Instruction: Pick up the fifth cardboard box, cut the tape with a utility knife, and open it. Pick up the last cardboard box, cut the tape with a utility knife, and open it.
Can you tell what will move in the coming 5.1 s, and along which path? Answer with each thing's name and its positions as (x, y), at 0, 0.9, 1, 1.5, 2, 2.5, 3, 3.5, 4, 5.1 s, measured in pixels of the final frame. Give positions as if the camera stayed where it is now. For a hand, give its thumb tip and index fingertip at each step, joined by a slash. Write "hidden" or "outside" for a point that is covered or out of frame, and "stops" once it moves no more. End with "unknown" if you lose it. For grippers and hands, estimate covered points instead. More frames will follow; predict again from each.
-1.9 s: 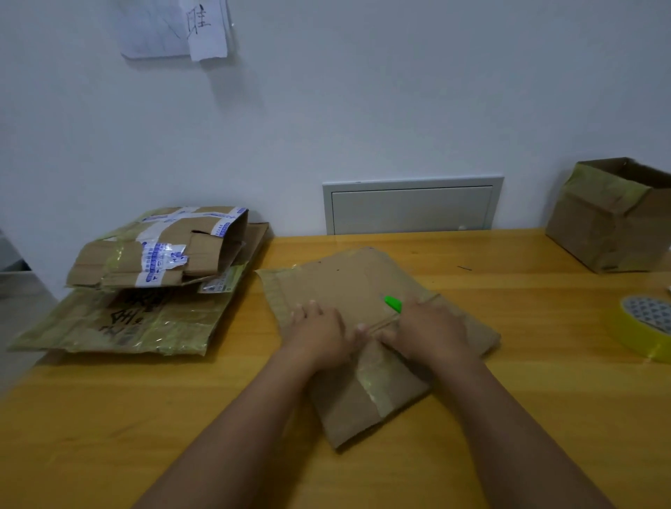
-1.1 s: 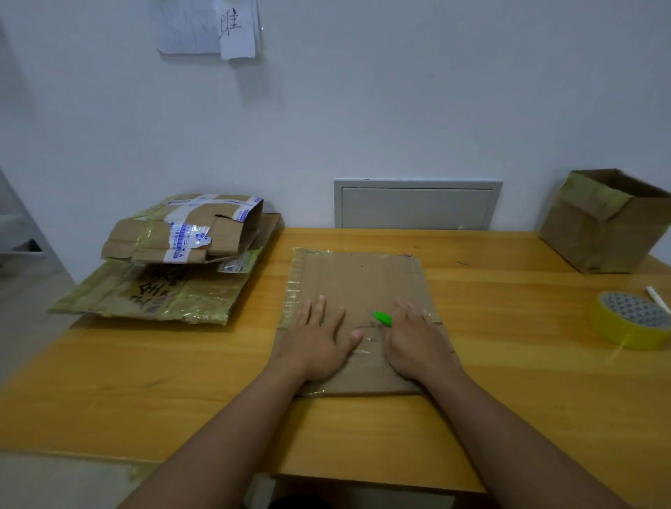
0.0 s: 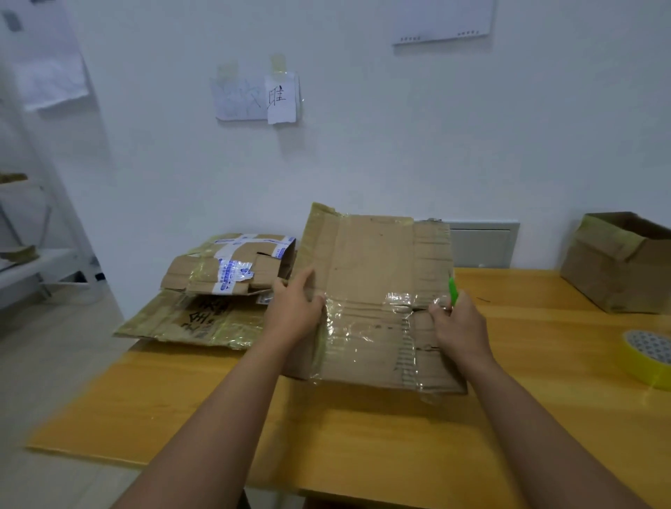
flattened brown cardboard box: (375, 299) (238, 256) (230, 256) (233, 272) (227, 257) stops
green utility knife: (453, 291) (296, 235) (286, 233) (263, 286) (321, 268) (513, 287) (653, 310) outside (606, 301) (458, 283)
small taped cardboard box: (621, 262) (621, 262) (621, 262) (621, 262) (621, 262) (621, 262) (621, 262) (628, 256) (527, 248) (405, 289)
left hand: (322, 291)/(311, 266) (212, 297)/(231, 265) (210, 299)/(226, 268) (217, 306)/(234, 284) (252, 292)/(253, 263) (430, 313)/(441, 302) (566, 264)/(571, 248) (643, 250)/(648, 232) (490, 240)/(489, 239) (414, 285)/(400, 261)
right hand: (434, 304)/(441, 304) (274, 249)/(283, 250) (271, 248)/(283, 247) (250, 295)/(266, 282) (317, 274)/(320, 273) (489, 289)/(504, 272) (653, 290)/(654, 288) outside/(666, 298) (592, 300)/(606, 284) (449, 284)/(458, 265)

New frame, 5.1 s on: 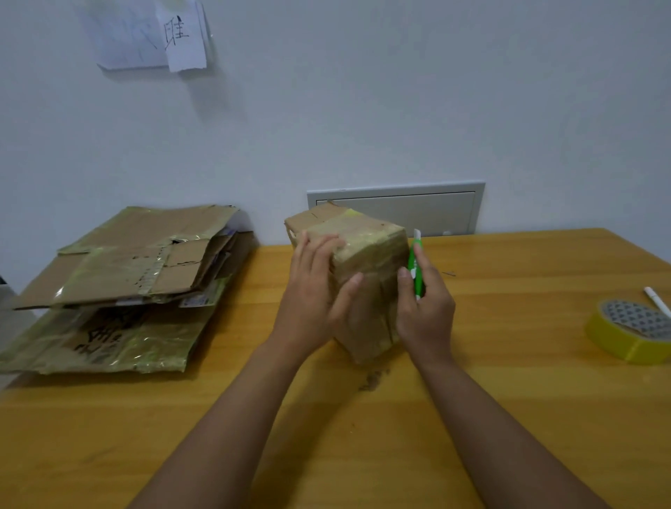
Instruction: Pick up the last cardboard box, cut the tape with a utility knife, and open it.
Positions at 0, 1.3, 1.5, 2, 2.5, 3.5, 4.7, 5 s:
green utility knife: (417, 268) (378, 292) (377, 293) (373, 295) (373, 295) (369, 293) (370, 306) (370, 311)
small taped cardboard box: (354, 278) (360, 266) (362, 266) (359, 266) (358, 266) (359, 262) stops
left hand: (361, 277)/(344, 245) (340, 260)/(345, 246) (345, 266)/(345, 245) (339, 264)/(342, 246) (340, 263)/(344, 247) (341, 262)/(347, 247) (341, 261)/(345, 247) (349, 269)/(339, 239)
right hand: (406, 270)/(416, 244) (370, 291)/(375, 263) (369, 294)/(372, 264) (367, 294)/(369, 265) (367, 295)/(368, 267) (367, 295)/(368, 267) (368, 308)/(371, 283) (366, 314)/(370, 289)

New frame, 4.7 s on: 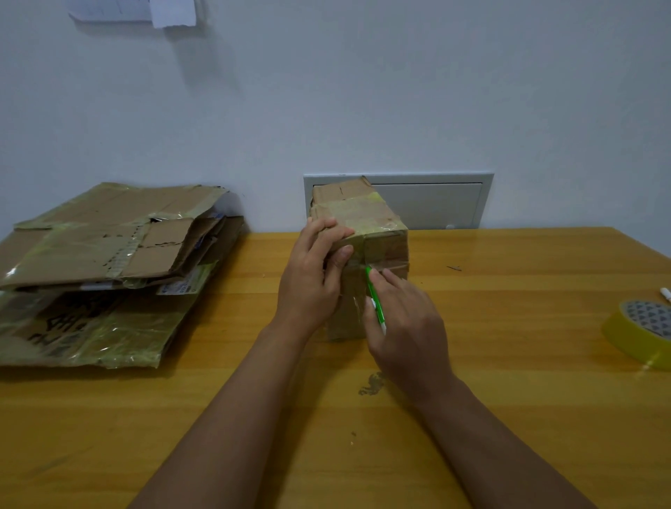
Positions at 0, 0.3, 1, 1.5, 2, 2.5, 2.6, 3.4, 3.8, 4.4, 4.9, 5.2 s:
green utility knife: (374, 298) (375, 304) (385, 283) (371, 293) (396, 279) (378, 289) (376, 288) (381, 296) (403, 270) (379, 279) (369, 262) (360, 245)
small taped cardboard box: (358, 253) (356, 254) (367, 250) (358, 245) (374, 225) (354, 221) (351, 220) (315, 229) (371, 246) (375, 257) (378, 225) (360, 241)
left hand: (343, 246)/(347, 230) (352, 255)/(342, 220) (348, 266)/(316, 219) (334, 258)/(314, 231) (367, 294)/(355, 238) (346, 285)/(343, 236) (342, 283)/(339, 234) (312, 258)/(284, 229) (346, 268)/(326, 250) (338, 296)/(312, 225) (358, 281)/(295, 222) (346, 287)/(284, 222)
right hand: (372, 300)/(376, 272) (371, 307)/(374, 279) (378, 283)/(381, 252) (366, 295)/(367, 269) (390, 277)/(393, 251) (373, 291)/(375, 264) (371, 290)/(373, 262) (370, 294)/(370, 263) (391, 268)/(405, 232) (366, 282)/(373, 246) (355, 264)/(359, 225) (344, 240)/(338, 216)

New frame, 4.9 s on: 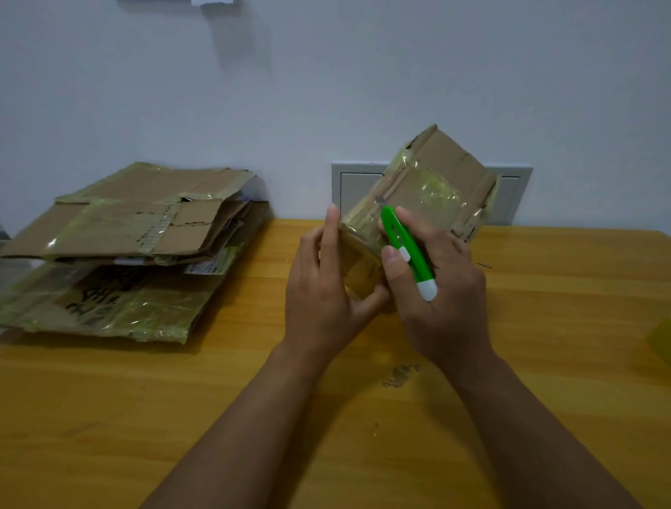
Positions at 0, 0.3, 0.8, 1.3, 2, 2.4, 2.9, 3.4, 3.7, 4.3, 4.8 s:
green utility knife: (407, 250) (398, 232) (389, 208) (428, 210) (391, 191) (387, 190) (392, 184) (401, 183) (396, 184) (401, 176) (391, 187)
small taped cardboard box: (417, 212) (396, 228) (379, 248) (386, 251) (393, 262) (397, 266) stops
left hand: (390, 271)/(329, 206) (376, 276)/(318, 206) (353, 270)/(306, 213) (355, 269)/(318, 214) (351, 271)/(331, 215) (351, 269)/(337, 218) (349, 267)/(337, 218) (354, 257)/(337, 215) stops
right hand: (393, 251)/(398, 211) (382, 226)/(376, 200) (365, 226)/(358, 196) (407, 205)/(398, 238) (369, 193)/(375, 210) (367, 192)/(374, 214) (374, 185)/(376, 208) (380, 182)/(381, 212) (376, 186)/(378, 212) (376, 180)/(378, 206) (373, 188)/(376, 213)

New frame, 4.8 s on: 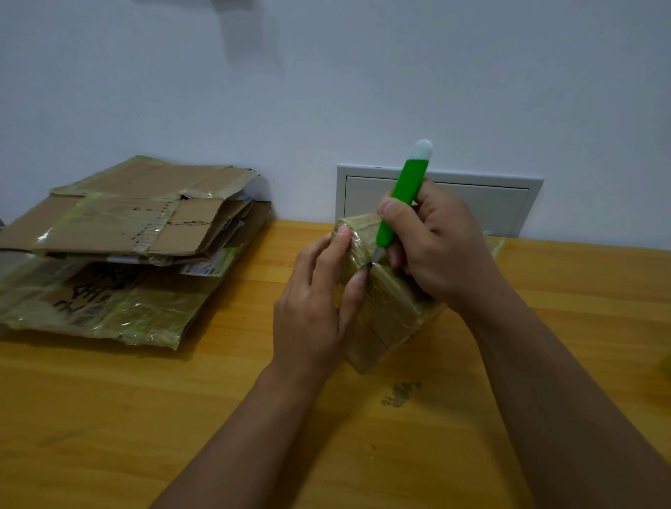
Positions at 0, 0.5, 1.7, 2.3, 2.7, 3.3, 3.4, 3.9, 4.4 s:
green utility knife: (403, 196) (385, 206) (393, 191) (412, 180) (429, 173) (428, 171) (422, 177) (411, 211) (389, 228)
small taped cardboard box: (404, 281) (409, 279) (404, 281) (410, 283) (407, 277) (403, 264) (404, 261) (403, 257) (405, 255)
left hand: (358, 266)/(343, 227) (359, 268)/(339, 228) (351, 265)/(341, 237) (353, 269)/(344, 240) (326, 259)/(322, 231) (350, 268)/(345, 239) (379, 281)/(354, 234) (386, 295)/(349, 239) (380, 292)/(345, 236)
right hand: (383, 197)/(385, 224) (364, 208)/(377, 229) (372, 190)/(377, 216) (386, 180)/(383, 200) (408, 167)/(395, 187) (407, 164)/(396, 176) (396, 165)/(392, 190) (388, 216)/(379, 212) (371, 234)/(362, 227)

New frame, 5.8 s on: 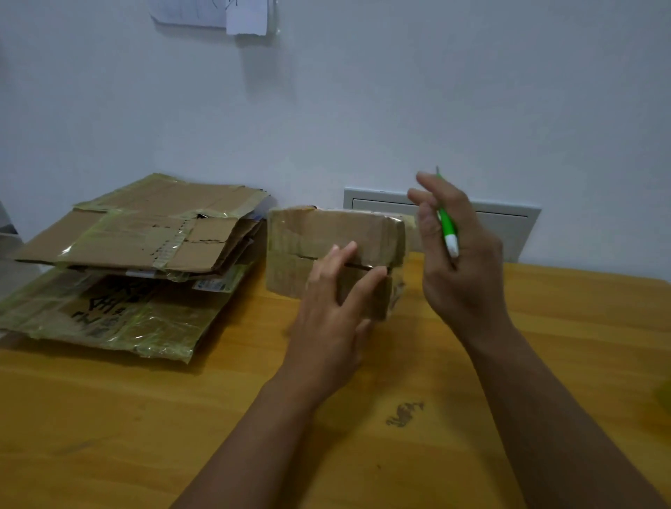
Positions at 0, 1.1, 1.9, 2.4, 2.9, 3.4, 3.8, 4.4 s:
green utility knife: (446, 224) (455, 294) (434, 197) (428, 220) (426, 216) (414, 224) (420, 217) (422, 218)
small taped cardboard box: (339, 262) (401, 296) (391, 305) (405, 310) (420, 323) (431, 325) stops
left hand: (365, 318)/(378, 264) (381, 313)/(357, 238) (354, 278)/(331, 233) (370, 302)/(356, 246) (369, 288)/(356, 249) (371, 304)/(359, 265) (373, 308)/(361, 269) (374, 306)/(363, 268)
right hand: (427, 206)/(426, 169) (435, 282)/(436, 248) (407, 192)/(408, 218) (401, 211)/(406, 236) (398, 204)/(407, 239) (384, 216)/(403, 252) (386, 206)/(403, 241) (392, 206)/(405, 242)

